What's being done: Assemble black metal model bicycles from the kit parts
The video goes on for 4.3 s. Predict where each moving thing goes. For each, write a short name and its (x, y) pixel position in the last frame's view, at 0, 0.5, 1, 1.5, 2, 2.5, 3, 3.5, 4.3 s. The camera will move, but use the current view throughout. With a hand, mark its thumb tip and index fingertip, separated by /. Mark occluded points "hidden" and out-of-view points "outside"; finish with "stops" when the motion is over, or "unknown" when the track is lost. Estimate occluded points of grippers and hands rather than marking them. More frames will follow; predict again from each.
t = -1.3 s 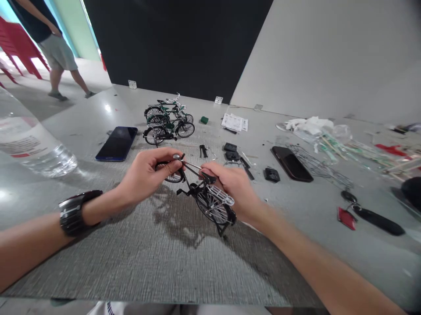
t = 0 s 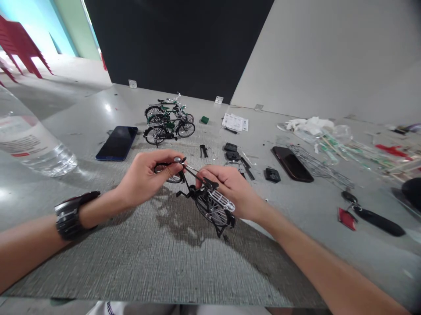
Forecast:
black model bicycle: (197, 191) (197, 190) (194, 165) (194, 165) (192, 160) (189, 154) (186, 152) (175, 147) (179, 151)
screwdriver with thick black handle: (205, 178) (207, 174) (234, 149) (234, 150) (237, 149) (239, 148) (236, 151) (237, 146) hidden
left hand: (185, 164)/(186, 164) (187, 165)/(187, 165) (179, 153)/(176, 159) (179, 152)/(182, 160) (180, 160)/(180, 151) (177, 158)/(175, 147) (174, 154)/(174, 144) (168, 147)/(166, 138) (173, 152)/(170, 144)
right hand: (198, 170)/(202, 191) (197, 171)/(208, 187) (223, 149)/(229, 161) (217, 150)/(232, 159) (221, 146)/(236, 159) (221, 150)/(235, 158) (220, 149)/(229, 158) (231, 142)/(224, 143) (218, 161)/(212, 161)

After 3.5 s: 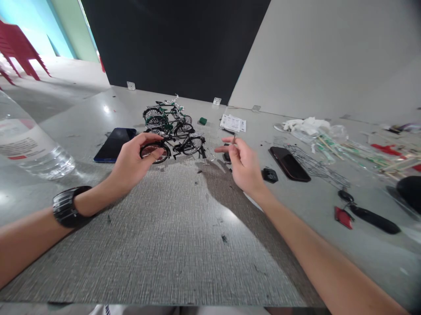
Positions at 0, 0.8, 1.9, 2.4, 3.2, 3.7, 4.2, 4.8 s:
screwdriver with thick black handle: (234, 147) hidden hidden hidden (241, 179) stops
small silver handlebar part: hidden hidden hidden hidden (227, 157) (226, 154) (189, 180) (190, 186)
left hand: (165, 148)/(164, 140) (170, 153)/(167, 145) (170, 153)/(170, 146) (170, 152)/(168, 145) (166, 153)/(160, 139) (171, 168)/(175, 161) (186, 180)/(191, 170) (190, 189)/(190, 188)
right hand: (228, 142)/(221, 144) (216, 162)/(210, 161) (212, 161)/(209, 148) (220, 154)/(214, 150) (233, 157)/(227, 158) (225, 150)/(222, 151) (197, 184)/(195, 185) (217, 157)/(217, 158)

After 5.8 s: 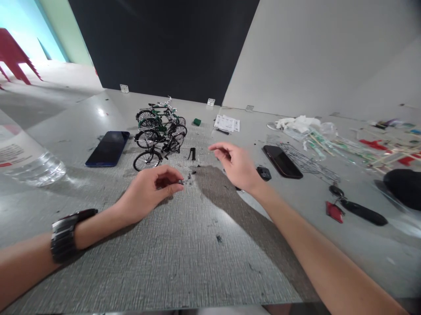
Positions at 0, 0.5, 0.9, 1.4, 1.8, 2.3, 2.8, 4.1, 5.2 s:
left hand: (185, 185)/(182, 183) (186, 189)/(184, 181) (182, 182)/(181, 179) (185, 188)/(185, 176) (184, 181)/(186, 177) (184, 184)/(186, 177) (185, 186)/(186, 178) (185, 194)/(191, 188) (187, 199)/(190, 199)
right hand: (215, 150)/(209, 152) (189, 176)/(189, 174) (188, 176)/(187, 178) (187, 176)/(186, 177) (187, 176)/(187, 177) (186, 175)/(186, 167) (187, 174)/(183, 169) (185, 177)/(180, 173) (184, 181)/(181, 180)

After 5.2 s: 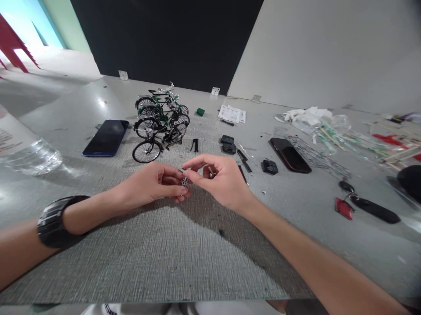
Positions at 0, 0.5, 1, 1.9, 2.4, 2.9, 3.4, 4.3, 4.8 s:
small silver handlebar part: (185, 179) (184, 179) (184, 174) (184, 173) (183, 173) (183, 173) (183, 173) (181, 169) (180, 168)
thin black mini screwdriver: hidden hidden hidden hidden hidden hidden (208, 155) (199, 167) (200, 171)
left hand: (190, 191)/(192, 191) (189, 191)/(193, 193) (191, 185)/(192, 182) (190, 184)/(192, 180) (190, 184)/(192, 180) (190, 184)/(192, 180) (190, 185)/(192, 181) (189, 177)/(192, 175) (191, 179)/(190, 180)
right hand: (186, 172)/(183, 171) (184, 173)/(187, 172) (216, 139)/(218, 136) (211, 155)/(203, 154) (213, 154)/(203, 156) (214, 153)/(204, 154) (213, 154)/(206, 156) (194, 170)/(189, 171) (194, 171)/(190, 174)

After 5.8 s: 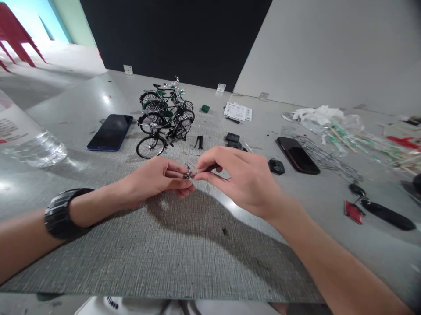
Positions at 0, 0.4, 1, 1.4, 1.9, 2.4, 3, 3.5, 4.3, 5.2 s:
small silver handlebar part: (188, 172) (189, 173) (189, 174) (189, 172) (189, 173) (187, 168) (182, 162) (182, 161) (180, 160) (181, 157)
thin black mini screwdriver: (209, 168) (200, 171) (204, 167) (200, 166) (201, 171) (210, 167) (198, 167) (196, 169) (195, 165) (196, 162)
left hand: (197, 184)/(196, 187) (197, 183)/(196, 188) (197, 181)/(199, 182) (197, 182)/(198, 182) (196, 182)/(196, 183) (196, 177)/(198, 179) (191, 169)/(190, 167) (191, 170)/(188, 169) (186, 159)/(188, 161) (185, 157)/(186, 157)
right hand: (202, 172)/(199, 172) (205, 173)/(191, 175) (202, 168)/(189, 165) (206, 167)/(185, 157) (197, 173)/(185, 171) (200, 168)/(205, 173) stops

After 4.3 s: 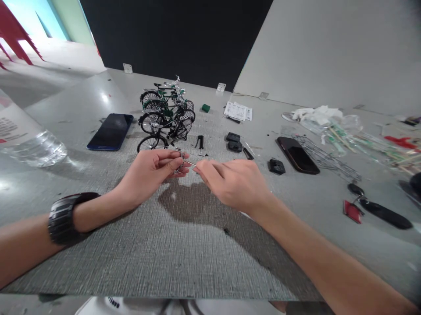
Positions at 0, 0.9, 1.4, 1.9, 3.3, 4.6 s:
thin black mini screwdriver: (196, 165) (198, 162) (198, 162) (198, 163) (231, 147) (256, 141)
right hand: (203, 167)/(207, 174) (205, 166)/(207, 172) (199, 160)/(202, 172) (200, 170)/(197, 170) (226, 147)/(226, 154) (261, 148)/(256, 148)

